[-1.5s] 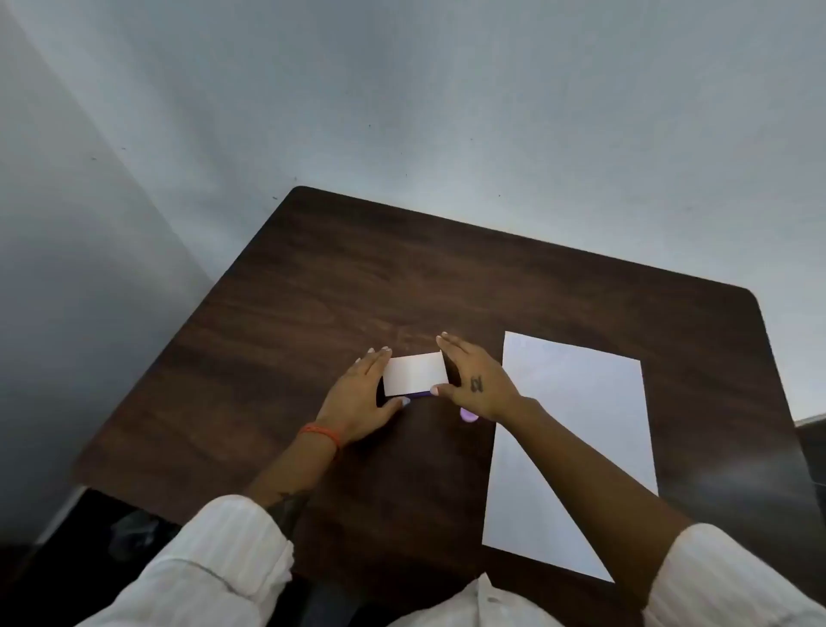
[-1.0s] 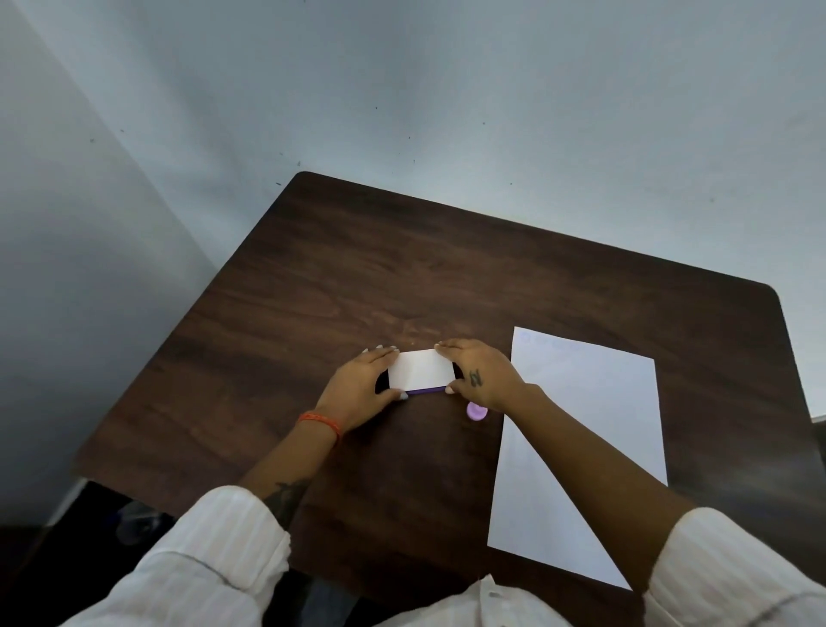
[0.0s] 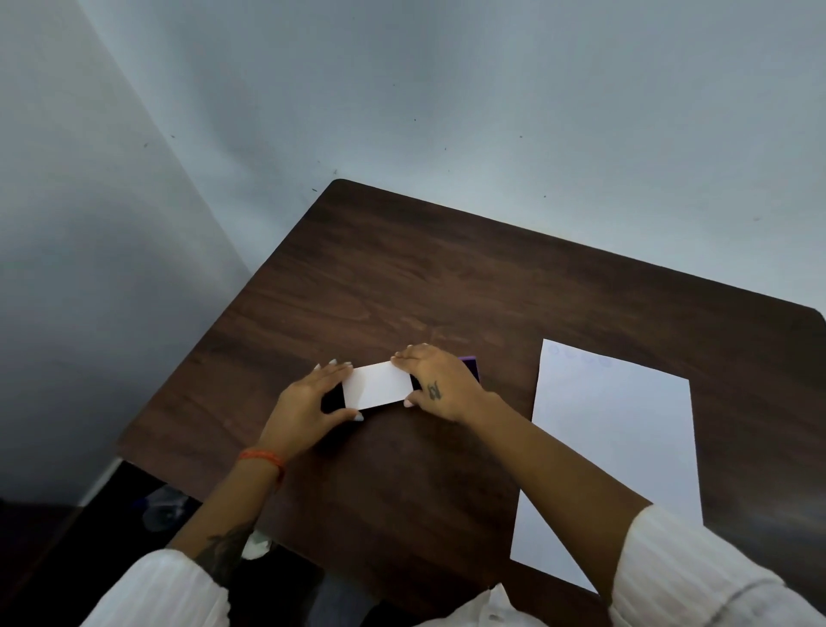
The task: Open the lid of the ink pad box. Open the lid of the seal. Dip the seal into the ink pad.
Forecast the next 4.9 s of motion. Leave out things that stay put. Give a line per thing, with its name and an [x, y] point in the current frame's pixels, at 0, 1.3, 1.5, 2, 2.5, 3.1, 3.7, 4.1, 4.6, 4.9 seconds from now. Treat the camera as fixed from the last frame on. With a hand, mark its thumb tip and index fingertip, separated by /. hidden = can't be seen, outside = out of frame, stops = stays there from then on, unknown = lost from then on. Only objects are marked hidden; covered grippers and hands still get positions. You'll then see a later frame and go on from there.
small pink seal stamp: [504, 419] [504, 419] [503, 421] [510, 413] [508, 417] [516, 417] [530, 419] [498, 397] [429, 384] [426, 388]
left hand: [361, 416]/[350, 361] [490, 434]/[489, 391] [495, 435]/[496, 406] [508, 424]/[502, 399] [503, 425]/[499, 403] [497, 431]/[495, 416] [489, 438]/[482, 404] [429, 406]/[402, 346] [436, 401]/[420, 352] [432, 399]/[420, 351]
right hand: [406, 398]/[393, 350] [498, 412]/[506, 398] [497, 420]/[501, 416] [506, 413]/[508, 404] [502, 409]/[508, 406] [509, 412]/[509, 408] [522, 415]/[523, 409] [490, 395]/[494, 382] [435, 392]/[426, 368] [432, 397]/[421, 366]

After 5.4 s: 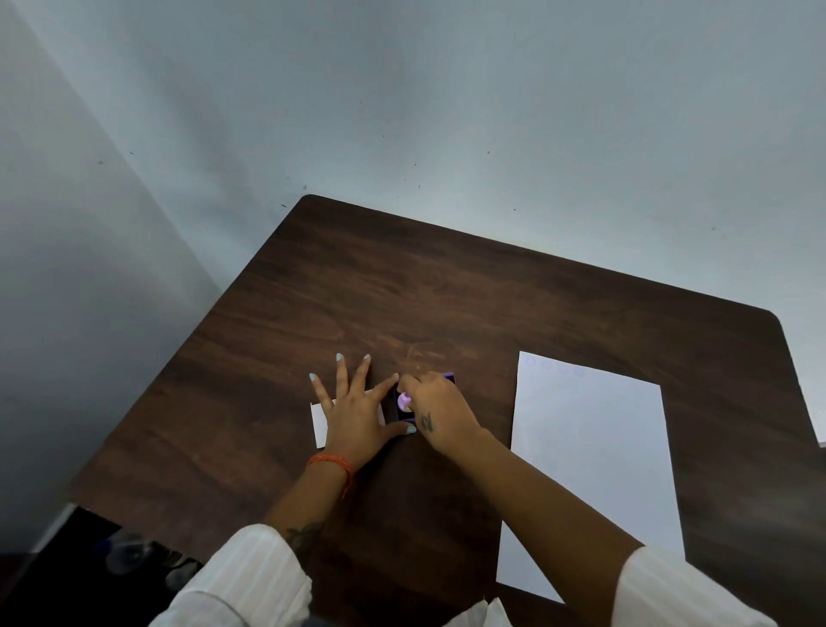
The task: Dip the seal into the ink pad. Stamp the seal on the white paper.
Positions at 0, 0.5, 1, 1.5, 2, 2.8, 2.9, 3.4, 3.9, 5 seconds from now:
small pink seal stamp: [405, 401] [404, 403] [410, 407] [408, 406] [502, 397] [638, 397] [639, 389] [611, 369] [598, 373] [643, 361]
left hand: [413, 420]/[396, 372] [413, 420]/[398, 371] [413, 421]/[395, 369] [413, 421]/[397, 370] [440, 415]/[422, 356] [540, 411]/[531, 354] [541, 414]/[532, 353] [541, 417]/[528, 352] [540, 417]/[528, 353] [546, 406]/[528, 346]
right hand: [411, 403]/[406, 389] [408, 421]/[399, 381] [410, 411]/[402, 390] [410, 408]/[404, 385] [504, 402]/[496, 390] [644, 399]/[632, 392] [640, 388]/[632, 384] [610, 367]/[619, 355] [597, 372]/[601, 358] [640, 358]/[636, 360]

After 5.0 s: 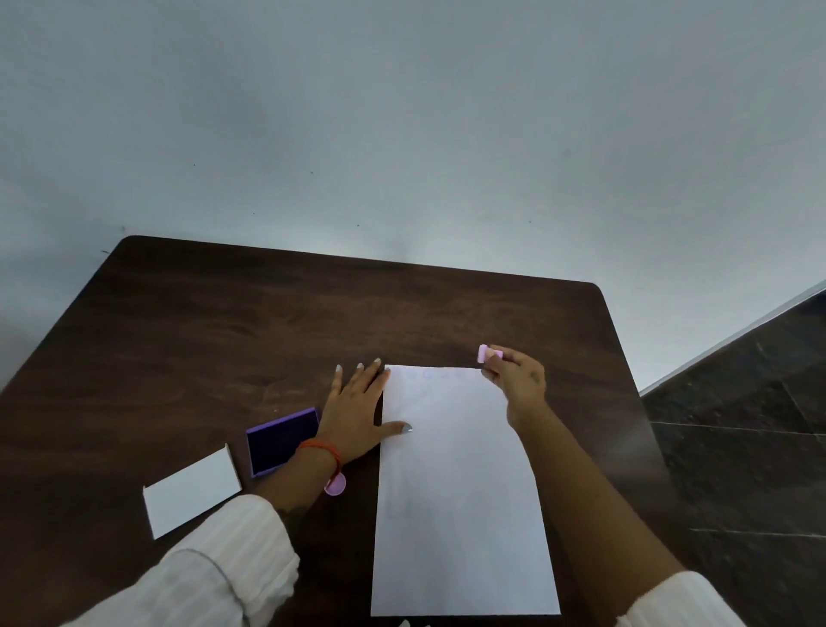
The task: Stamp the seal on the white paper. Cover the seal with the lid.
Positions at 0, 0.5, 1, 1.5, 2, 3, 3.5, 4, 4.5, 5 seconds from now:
small pink seal stamp: [489, 354] [479, 416] [392, 465] [355, 474] [347, 478] [345, 477] [345, 480] [347, 483] [352, 467] [343, 473]
left hand: [411, 419]/[388, 362] [371, 465]/[355, 406] [345, 496]/[330, 458] [340, 490]/[336, 468] [339, 491]/[334, 467] [339, 491]/[331, 464] [338, 494]/[331, 465] [342, 497]/[336, 474] [335, 502]/[316, 451] [321, 506]/[306, 457]
right hand: [485, 352]/[484, 354] [479, 415]/[469, 414] [394, 463]/[386, 458] [345, 471]/[353, 459] [340, 475]/[344, 460] [342, 477]/[344, 458] [339, 482]/[339, 465] [341, 481]/[341, 474] [344, 461]/[352, 458] [335, 464]/[353, 446]

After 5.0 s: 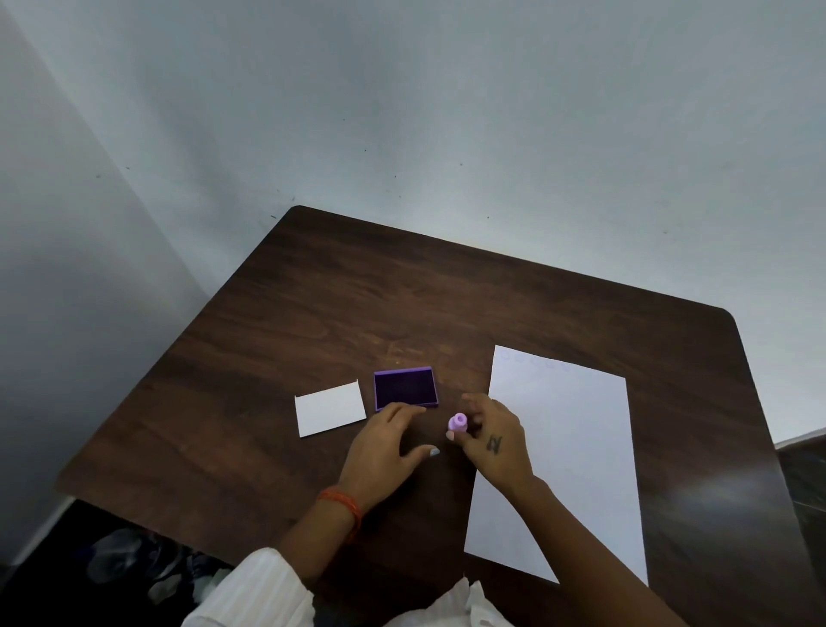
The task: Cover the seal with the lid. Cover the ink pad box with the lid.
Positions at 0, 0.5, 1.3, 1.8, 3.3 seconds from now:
white ink pad lid: [330, 408] [335, 405] [334, 404] [403, 378] [409, 389]
left hand: [434, 445]/[426, 402] [352, 412]/[338, 372] [327, 424]/[317, 376] [390, 393]/[383, 348] [397, 406]/[389, 361]
right hand: [449, 414]/[462, 405] [378, 400]/[385, 360] [355, 411]/[340, 367] [419, 394]/[411, 352] [421, 407]/[415, 362]

